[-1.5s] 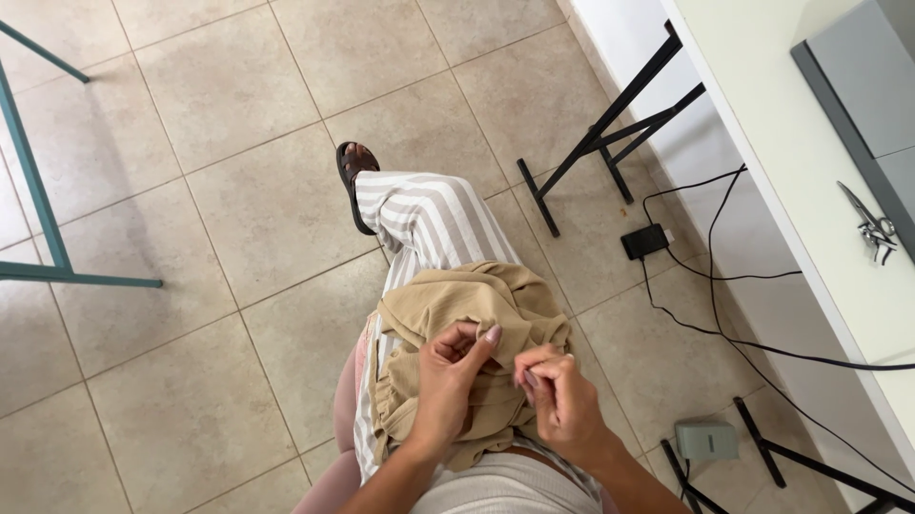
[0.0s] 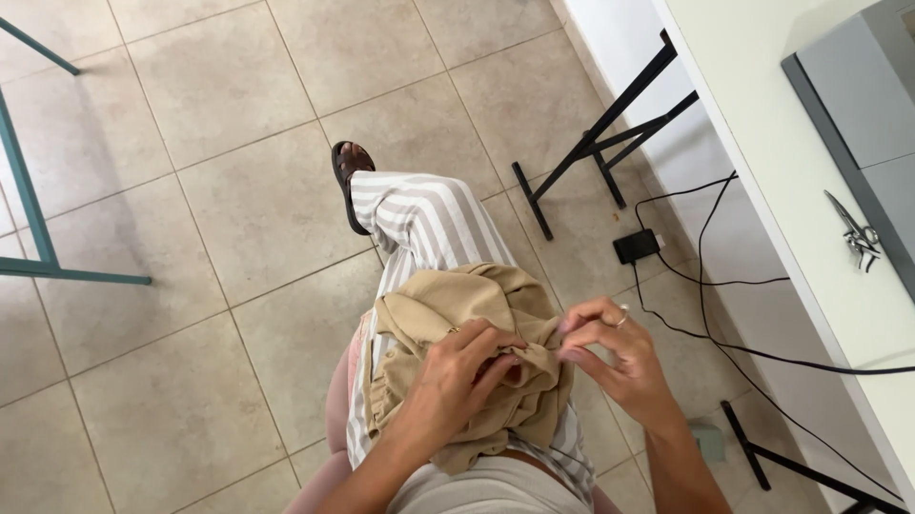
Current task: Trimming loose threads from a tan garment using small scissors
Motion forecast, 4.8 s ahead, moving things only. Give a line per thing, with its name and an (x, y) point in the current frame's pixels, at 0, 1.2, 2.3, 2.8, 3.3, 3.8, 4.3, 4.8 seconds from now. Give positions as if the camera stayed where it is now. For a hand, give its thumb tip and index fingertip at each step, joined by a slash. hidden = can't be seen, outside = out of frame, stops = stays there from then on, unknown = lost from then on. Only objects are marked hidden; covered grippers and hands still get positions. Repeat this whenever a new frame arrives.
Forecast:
tan garment: (472, 343) (483, 352) (473, 349) (464, 353) (464, 358) (475, 361) stops
left hand: (518, 355)/(520, 342) (481, 374)/(502, 350) (490, 368)/(498, 335) (488, 347)/(487, 361) (475, 365)/(470, 375) (481, 359)/(463, 316) (486, 345)/(494, 334) (464, 359)/(473, 345)
right hand: (564, 352)/(562, 357) (679, 310)/(665, 319) (616, 313)/(606, 323) (488, 284)/(496, 294) (478, 288)/(486, 291) (526, 286)/(521, 294) (604, 287)/(598, 293) (527, 345)/(522, 334)

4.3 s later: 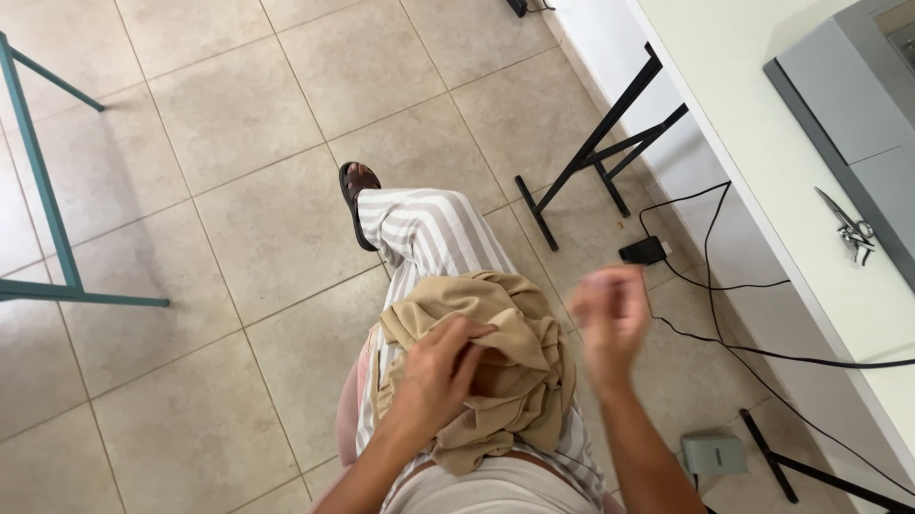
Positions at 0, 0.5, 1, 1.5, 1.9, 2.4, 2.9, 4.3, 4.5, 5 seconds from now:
tan garment: (483, 360) (476, 361) (503, 322) (503, 354) (520, 394) (580, 369) (583, 395) (597, 384) (590, 390) (592, 381)
small metal scissors: (848, 227) (848, 227) (848, 227) (848, 227) (848, 227) (848, 227) (848, 227) (848, 227) (835, 241) (803, 277)
left hand: (483, 343)/(491, 331) (462, 355)/(470, 340) (395, 182)/(398, 160) (497, 239)/(528, 210) (605, 325)/(568, 332) (508, 238)/(538, 230) (570, 288)/(571, 297) (562, 340)/(562, 344) (556, 351)/(565, 355) (565, 355)/(549, 359)
right hand: (595, 283)/(591, 290) (523, 341)/(519, 332) (772, 281)/(755, 256) (622, 252)/(624, 242) (578, 277)/(599, 270) (762, 336)/(807, 309) (661, 446)/(694, 442) outside (843, 232)/(860, 201) (807, 266)/(823, 270)

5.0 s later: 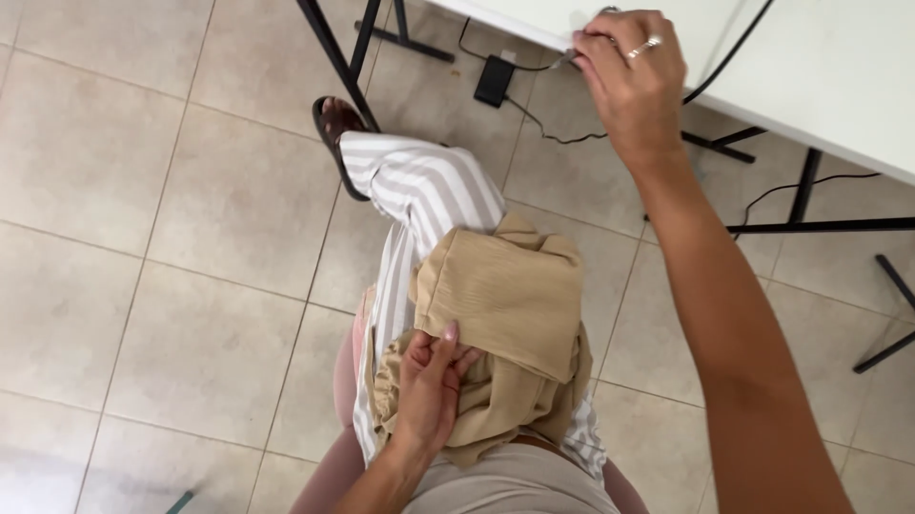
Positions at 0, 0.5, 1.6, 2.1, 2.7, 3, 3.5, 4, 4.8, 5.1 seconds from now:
small metal scissors: (583, 47) (555, 363) (535, 417) stops
left hand: (451, 331)/(442, 349) (469, 350)/(471, 350) (519, 376)/(519, 377) (517, 375)/(508, 371) (516, 375)/(513, 375) (519, 375)/(517, 380) (517, 376)/(516, 377) (519, 374)/(515, 375) (520, 377)/(512, 383) (520, 376)/(506, 380)
right hand: (574, 39)/(585, 38) (552, 352)/(525, 343) (511, 449)/(526, 430) (515, 446)/(531, 430) (513, 446)/(530, 430) (521, 439)/(527, 430) stops

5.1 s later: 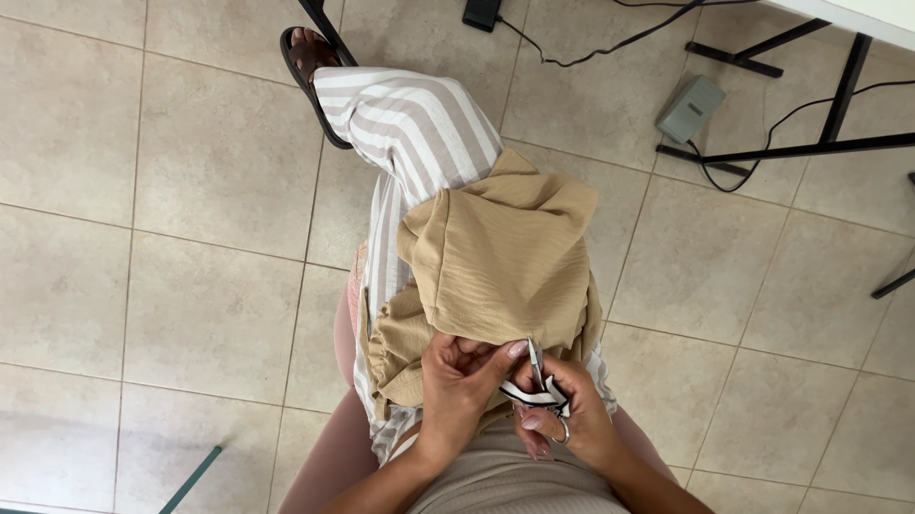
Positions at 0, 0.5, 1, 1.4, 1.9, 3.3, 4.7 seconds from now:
left hand: (522, 345)/(507, 350) (523, 345)/(496, 368) (522, 346)/(514, 350) (518, 350)/(502, 345) (520, 350)/(507, 348) stops

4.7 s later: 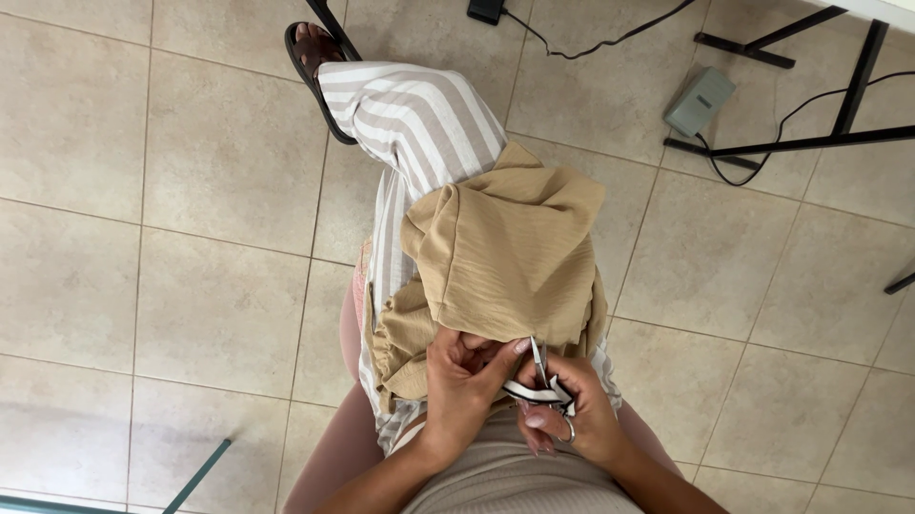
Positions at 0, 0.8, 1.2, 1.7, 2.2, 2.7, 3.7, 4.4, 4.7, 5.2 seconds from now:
small metal scissors: (543, 384) (556, 379) (547, 384) (549, 380) (551, 376) (549, 377) (551, 385) (550, 383) (550, 381) (582, 370)
left hand: (525, 341)/(508, 350) (524, 341)/(508, 348) (525, 343)/(505, 357) (526, 341)/(503, 362) (528, 341)/(502, 364) (526, 343)/(509, 367) (528, 345)/(519, 359) (527, 346)/(514, 367) (528, 345)/(510, 369) (530, 345)/(528, 350)
right hand: (522, 413)/(531, 402) (534, 405)/(533, 396) (525, 412)/(532, 404) (529, 404)/(533, 403) (530, 407)/(530, 401) (531, 404)/(533, 404) (527, 413)/(533, 409) (530, 411)/(532, 410) (528, 410)/(531, 408) (549, 402)/(543, 389)

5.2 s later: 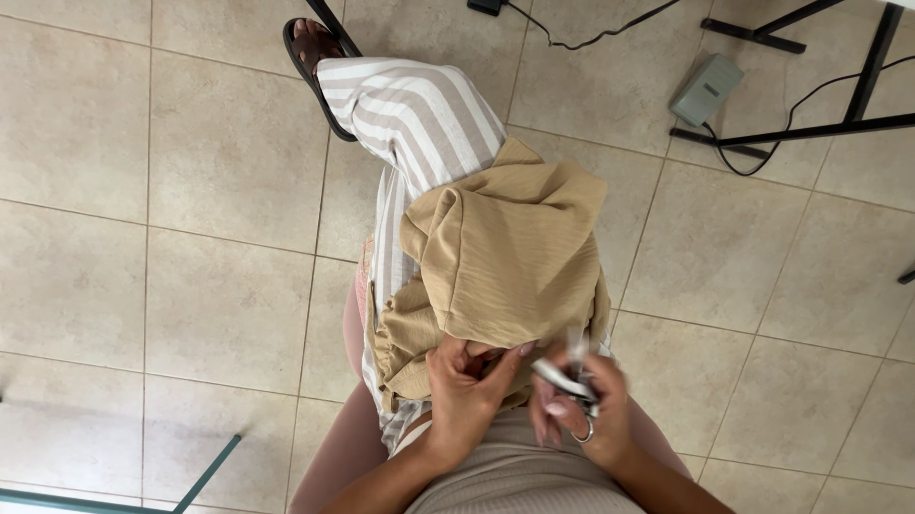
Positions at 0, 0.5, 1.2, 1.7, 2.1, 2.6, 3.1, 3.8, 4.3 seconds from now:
tan garment: (497, 280) (498, 278) (494, 282) (500, 288) (486, 305) (479, 297) (485, 296) (487, 290) (485, 288)
small metal scissors: (575, 380) (583, 370) (613, 368) outside outside outside outside hidden hidden
left hand: (530, 346)/(527, 351) (529, 345)/(525, 351) (518, 333)/(496, 358) (524, 328)/(520, 340) (507, 320)/(495, 341) (510, 323)/(516, 327) (515, 322)/(521, 320) (513, 310)/(517, 322) (493, 301)/(487, 323)
right hand: (548, 405)/(543, 391) (549, 334)/(547, 321) (564, 325)/(574, 316) outside outside (541, 321)/(542, 299) (536, 314)/(542, 315) (543, 327)/(532, 322) (538, 331)/(529, 329)

